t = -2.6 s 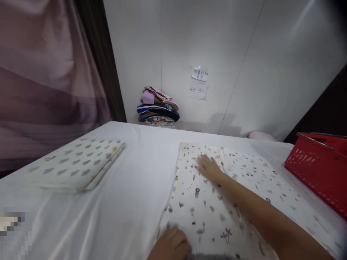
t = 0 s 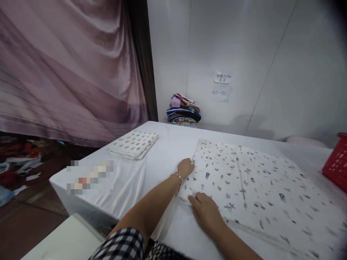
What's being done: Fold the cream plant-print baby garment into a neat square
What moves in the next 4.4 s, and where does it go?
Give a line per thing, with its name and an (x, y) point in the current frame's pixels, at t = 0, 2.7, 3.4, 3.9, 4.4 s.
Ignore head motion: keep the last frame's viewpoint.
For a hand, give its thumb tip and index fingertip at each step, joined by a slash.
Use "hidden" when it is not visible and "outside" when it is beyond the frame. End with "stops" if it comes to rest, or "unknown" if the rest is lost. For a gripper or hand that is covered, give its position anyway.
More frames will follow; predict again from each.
cream plant-print baby garment: (246, 185) (217, 178) (219, 172) (224, 171) (218, 170)
left hand: (193, 166)/(191, 166) (184, 137)/(183, 138) unknown

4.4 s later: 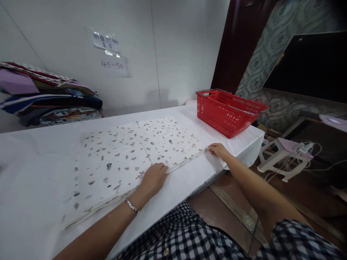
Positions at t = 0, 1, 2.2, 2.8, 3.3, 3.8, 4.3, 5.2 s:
left hand: (167, 173)/(169, 171) (162, 172)/(166, 173) (165, 172)/(166, 172) (171, 167)/(175, 166) (177, 163)/(177, 164) (178, 165)/(178, 168) (179, 167)/(179, 169) (168, 150)/(170, 147)

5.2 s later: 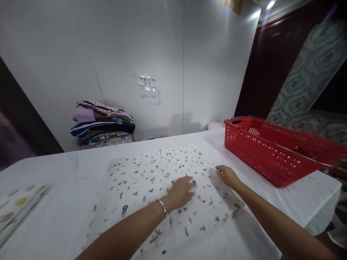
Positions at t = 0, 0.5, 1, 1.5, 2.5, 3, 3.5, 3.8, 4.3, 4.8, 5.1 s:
left hand: (193, 194)/(195, 188) (196, 163)/(199, 161) (199, 160)/(202, 160) (202, 157)/(205, 156) (200, 161)/(202, 159) (181, 165)/(182, 163) (181, 165)/(182, 163) (181, 165)/(182, 163) (181, 164)/(182, 162) (161, 161)/(159, 158) (162, 159)/(159, 157)
right hand: (218, 171)/(215, 170) (213, 169)/(212, 169) (216, 178)/(209, 173) (221, 174)/(222, 178) (227, 176)/(229, 180) (198, 149)/(198, 150) unknown

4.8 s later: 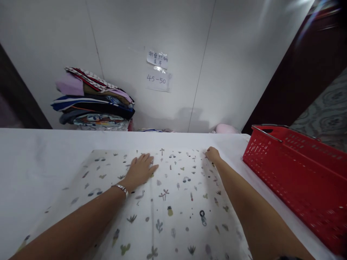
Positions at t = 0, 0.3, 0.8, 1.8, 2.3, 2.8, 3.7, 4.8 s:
cream plant-print baby garment: (156, 208) (156, 209) (154, 203) (155, 217) (151, 231) (149, 239) (147, 251) (153, 231)
left hand: (156, 165)/(154, 160) (158, 163)/(155, 159) (205, 164)/(203, 157) (193, 213)/(195, 195) outside outside unknown
right hand: (208, 155)/(207, 152) (206, 155)/(207, 154) (208, 156)/(209, 154) (246, 213)/(242, 199) (276, 256)/(270, 235) (269, 256)/(267, 242) outside/(263, 243) (206, 185)/(210, 173)

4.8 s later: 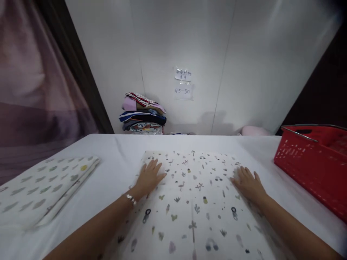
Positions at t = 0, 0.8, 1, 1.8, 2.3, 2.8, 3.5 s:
left hand: (165, 175)/(162, 165) (160, 156)/(154, 151) (158, 156)/(153, 151) (160, 156)/(154, 152) (173, 159)/(169, 153) (161, 176)/(158, 165) (134, 212)/(129, 195)
right hand: (232, 180)/(236, 170) (206, 158)/(210, 153) (212, 156)/(216, 152) (219, 160)/(222, 155) (182, 160)/(185, 153) (190, 184)/(191, 170) (191, 257)/(190, 218)

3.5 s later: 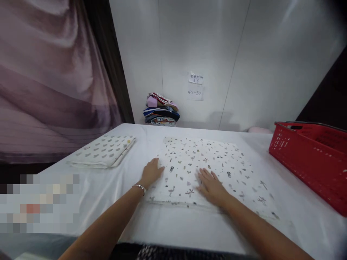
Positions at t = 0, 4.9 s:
cream plant-print baby garment: (202, 170) (226, 184)
left hand: (162, 167)/(158, 159) (234, 146)/(234, 146)
right hand: (198, 188)/(198, 174) (280, 213)/(281, 220)

